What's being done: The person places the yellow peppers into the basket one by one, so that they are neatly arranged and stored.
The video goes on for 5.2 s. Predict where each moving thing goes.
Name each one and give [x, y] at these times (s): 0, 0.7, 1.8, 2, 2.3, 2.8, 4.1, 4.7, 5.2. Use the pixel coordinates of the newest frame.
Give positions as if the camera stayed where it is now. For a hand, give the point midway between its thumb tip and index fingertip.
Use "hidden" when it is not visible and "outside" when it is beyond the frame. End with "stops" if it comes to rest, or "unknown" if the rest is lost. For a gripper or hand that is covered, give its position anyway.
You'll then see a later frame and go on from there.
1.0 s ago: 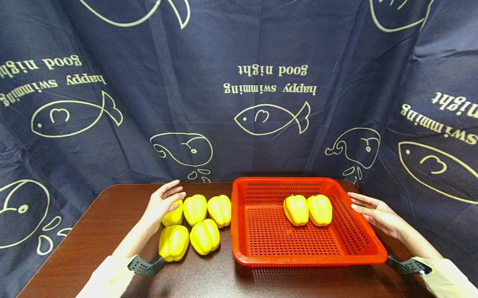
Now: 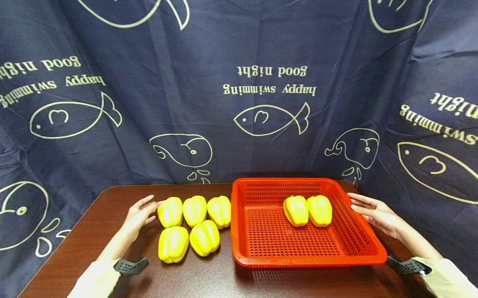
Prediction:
yellow bell pepper: [170, 212] [170, 212] [170, 212] [170, 212] [168, 212] [164, 211] [172, 199] [194, 194] [214, 192]
left hand: [155, 200] [162, 207] [163, 210] [163, 210] [161, 211] [156, 209] [166, 196] [188, 192] [209, 188]

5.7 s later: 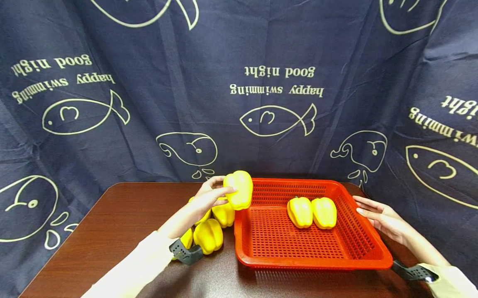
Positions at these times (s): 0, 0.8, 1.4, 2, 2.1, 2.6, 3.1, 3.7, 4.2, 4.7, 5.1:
yellow bell pepper: [238, 190] [269, 190] [276, 190] [279, 204] [279, 207] [278, 209] stops
left hand: [232, 184] [262, 183] [272, 184] [280, 201] [280, 203] [275, 204] [275, 206] [275, 207] [274, 207] [269, 200] [267, 193]

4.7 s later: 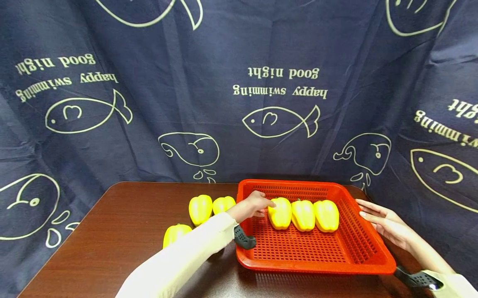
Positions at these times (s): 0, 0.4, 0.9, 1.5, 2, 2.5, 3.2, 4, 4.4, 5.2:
yellow bell pepper: [176, 235] [176, 235] [176, 235] [176, 235] [176, 235] [176, 235] [176, 235] [176, 235] [176, 247] [176, 248]
left hand: [270, 202] [269, 194] [263, 188] [242, 188] [220, 191] [200, 199] [174, 210] [169, 227] [170, 233] [172, 236]

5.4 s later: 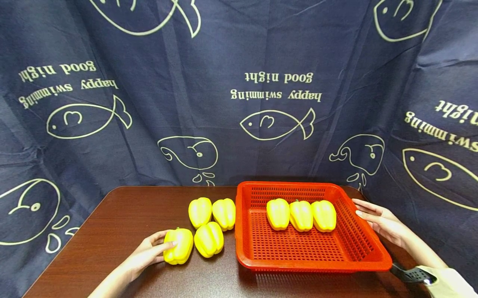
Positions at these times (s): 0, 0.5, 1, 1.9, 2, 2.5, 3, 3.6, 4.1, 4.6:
yellow bell pepper: [178, 246] [178, 247] [179, 247] [180, 248] [180, 248] [178, 248] [174, 240] [187, 236] [205, 228] [230, 223]
left hand: [172, 240] [175, 240] [174, 242] [175, 243] [175, 243] [173, 244] [167, 236] [181, 231] [199, 223] [223, 216]

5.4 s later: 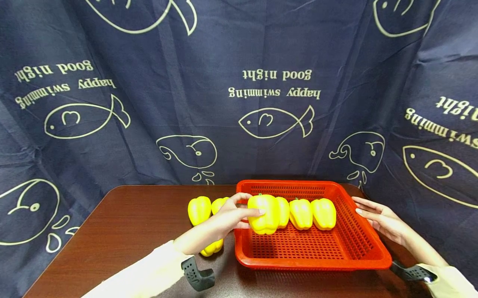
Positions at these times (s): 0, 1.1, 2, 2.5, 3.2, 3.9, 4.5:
yellow bell pepper: [264, 214] [305, 217] [321, 218] [331, 220] [333, 231] [333, 239] [332, 245]
left hand: [260, 206] [302, 209] [319, 212] [329, 213] [331, 226] [332, 232] [334, 244]

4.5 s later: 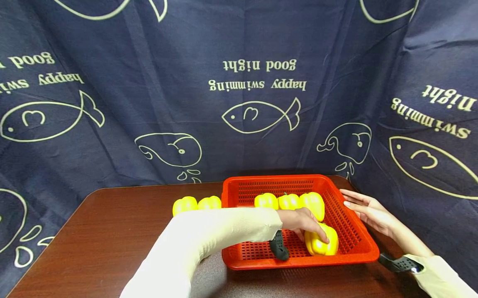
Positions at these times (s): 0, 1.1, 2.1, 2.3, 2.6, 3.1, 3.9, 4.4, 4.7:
left hand: [323, 239] [317, 241] [315, 231] [314, 228] [307, 217] [295, 203] [263, 194] [230, 190] [214, 189]

